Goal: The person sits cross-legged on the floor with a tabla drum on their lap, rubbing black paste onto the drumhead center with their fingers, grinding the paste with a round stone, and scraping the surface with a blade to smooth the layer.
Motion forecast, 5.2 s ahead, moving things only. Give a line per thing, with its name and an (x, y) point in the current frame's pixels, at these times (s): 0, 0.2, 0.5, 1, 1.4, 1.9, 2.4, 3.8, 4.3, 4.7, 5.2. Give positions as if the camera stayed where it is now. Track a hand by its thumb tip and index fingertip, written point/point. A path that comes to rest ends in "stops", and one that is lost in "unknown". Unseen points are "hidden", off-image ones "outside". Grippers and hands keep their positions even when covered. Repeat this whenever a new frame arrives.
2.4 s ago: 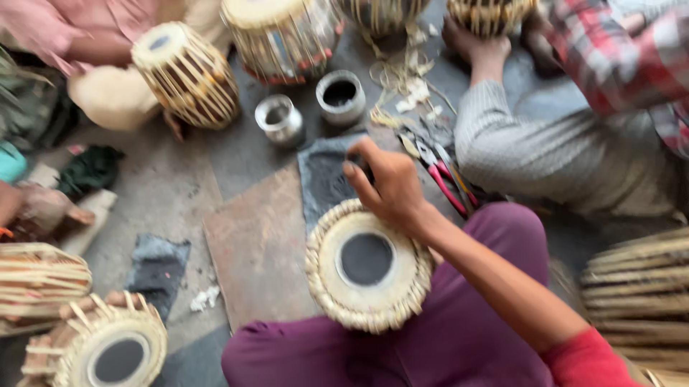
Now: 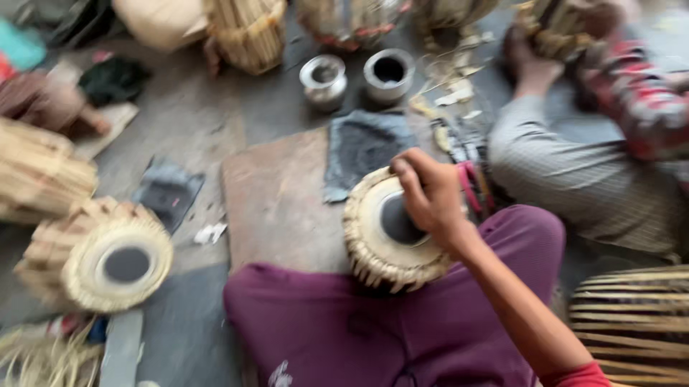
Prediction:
tabla drum with braided rim and black center: hidden hidden hidden (403, 225) (420, 212) (440, 202) (443, 202) (439, 195) (429, 198) (425, 193) (427, 192)
right hand: (399, 165)/(394, 171) (364, 213)/(357, 195) (363, 208)/(353, 196) (380, 145)/(379, 140) (394, 174)/(396, 169) (447, 168)/(450, 155) (477, 127)/(470, 128) (413, 142)/(419, 149) (408, 130)/(420, 138) (401, 169)/(410, 173) (406, 148)/(403, 144)

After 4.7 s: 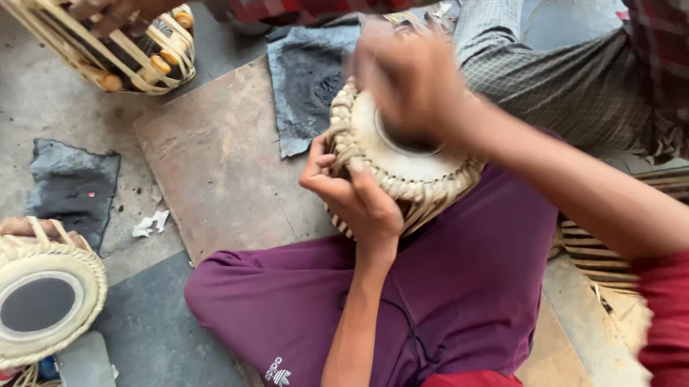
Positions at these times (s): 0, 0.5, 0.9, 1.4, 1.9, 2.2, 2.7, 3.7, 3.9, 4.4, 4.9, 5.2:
tabla drum with braided rim and black center: (407, 135) (409, 134) (409, 133) (385, 156) (384, 180) (387, 173) (389, 168) (394, 176) (392, 175) (392, 171) (391, 180) (390, 182)
round black stone: (381, 128) (379, 125) (386, 93) (396, 51) (376, 138) (362, 195) hidden hidden hidden hidden hidden hidden
left hand: (359, 161)/(338, 152) (356, 159)/(339, 153) (354, 163)/(335, 159) (332, 204)/(313, 196) (363, 232)/(322, 213) (386, 188)/(353, 166) (387, 103)/(375, 92) (418, 100)/(417, 75) (416, 97)/(415, 73) (480, 145)/(489, 128) (437, 108)/(435, 90) (432, 109)/(430, 94)
right hand: (370, 106)/(382, 109) (373, 74)/(368, 70) (387, 0)/(392, 25) outside (371, 93)/(355, 86) outside (389, 44)/(357, 42) (368, 85)/(337, 102) (366, 86)/(339, 91) (381, 93)/(348, 97) (363, 89)/(336, 107) (357, 93)/(328, 109)

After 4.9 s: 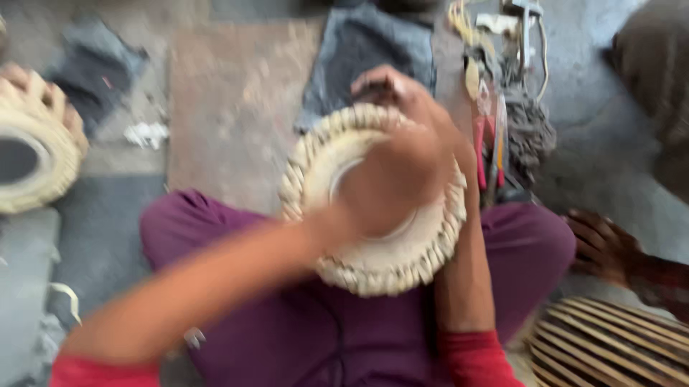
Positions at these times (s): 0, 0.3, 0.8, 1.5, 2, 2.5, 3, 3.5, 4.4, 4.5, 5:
left hand: (455, 146)/(459, 126) (449, 145)/(453, 128) (444, 146)/(446, 132) (446, 115)/(440, 100) (454, 137)/(450, 126) (488, 168)/(484, 159) (361, 106)/(343, 103) (427, 153)/(423, 147) (444, 159)/(452, 155) (410, 105)/(415, 95) (464, 165)/(478, 162)
right hand: (393, 94)/(358, 100) (387, 95)/(351, 99) (401, 98)/(380, 88) (398, 105)/(392, 80) (404, 91)/(375, 83) (400, 108)/(377, 96) (407, 103)/(372, 106) (411, 87)/(375, 85) (412, 88)/(380, 91) (421, 84)/(392, 86) (395, 93)/(371, 92)

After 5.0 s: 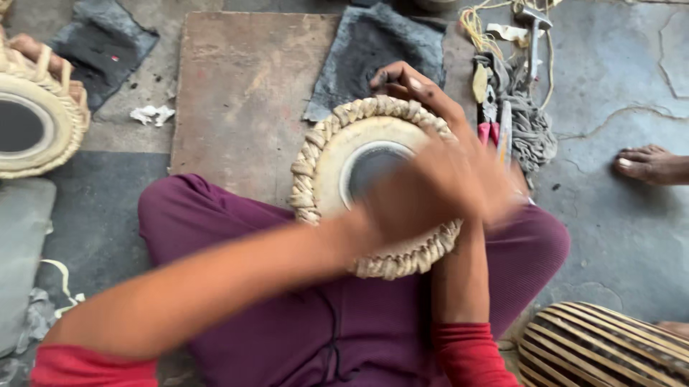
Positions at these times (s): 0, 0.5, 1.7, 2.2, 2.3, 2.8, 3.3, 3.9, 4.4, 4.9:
left hand: (474, 167)/(489, 164) (439, 149)/(434, 137) (458, 191)/(457, 198) (418, 97)/(423, 98) (462, 190)/(468, 196) (435, 128)/(444, 126) (461, 155)/(476, 155) (466, 154)/(489, 150) (432, 80)/(452, 62) (445, 131)/(468, 120)
right hand: (410, 92)/(386, 89) (397, 100)/(378, 93) (408, 88)/(380, 92) (410, 94)/(391, 91) (396, 96)/(374, 101) (410, 110)/(404, 89) (410, 96)/(396, 92) (394, 117)/(376, 107) (419, 120)/(424, 86) (425, 117)/(417, 96)

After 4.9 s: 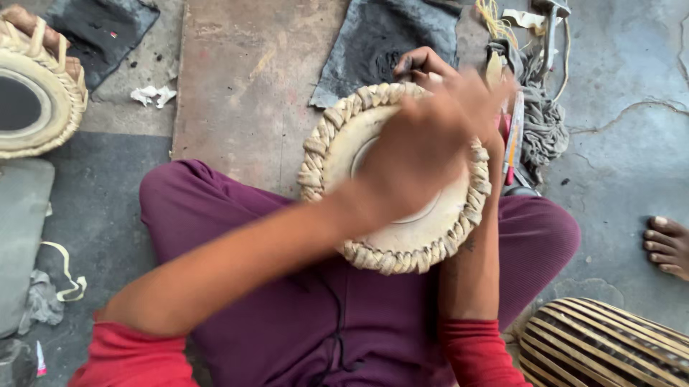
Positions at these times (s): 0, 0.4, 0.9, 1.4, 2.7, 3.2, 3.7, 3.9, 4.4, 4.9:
tabla drum with braided rim and black center: (394, 178) (392, 177) (394, 191) (390, 184) (385, 172) (385, 171) (387, 173) (386, 171) (384, 169) (385, 162)
left hand: (460, 118)/(486, 107) (460, 95)/(458, 98) (444, 48)/(437, 42) (466, 41)/(459, 37) (395, 115)/(403, 112) (417, 138)/(426, 130) (447, 83)/(455, 69) (448, 76)/(456, 58) (464, 109)/(472, 86) (421, 44)/(421, 29)
right hand: (438, 103)/(431, 80) (418, 86)/(399, 82) (418, 101)/(402, 87) (422, 104)/(425, 76) (416, 98)/(408, 74) (421, 111)/(416, 73) (423, 96)/(425, 67) (420, 95)/(421, 70) (422, 92)/(420, 76) (433, 86)/(431, 77)

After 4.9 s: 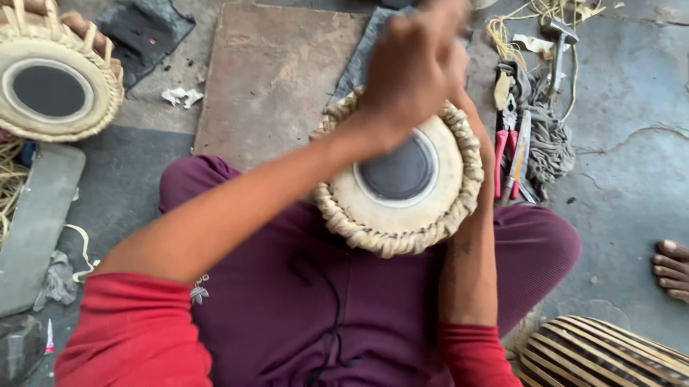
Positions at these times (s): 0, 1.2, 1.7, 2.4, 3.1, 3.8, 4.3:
tabla drum with braided rim and black center: (395, 167) (325, 148) (333, 155) (388, 170) (357, 160) (396, 180) (393, 180)
round black stone: hidden hidden hidden hidden (368, 163) (412, 201) (407, 195)
left hand: (434, 61)/(434, 48) (326, 69)/(327, 60) (329, 58)/(330, 50) (400, 147)/(385, 147) (318, 110)/(330, 97) (361, 137)/(351, 92) (369, 173)/(368, 116)
right hand: (444, 100)/(442, 92) (412, 70)/(418, 108) (408, 67)/(410, 99) (439, 112)/(440, 83) (451, 150)/(461, 99) (423, 209)/(470, 159) (402, 225)/(479, 167)

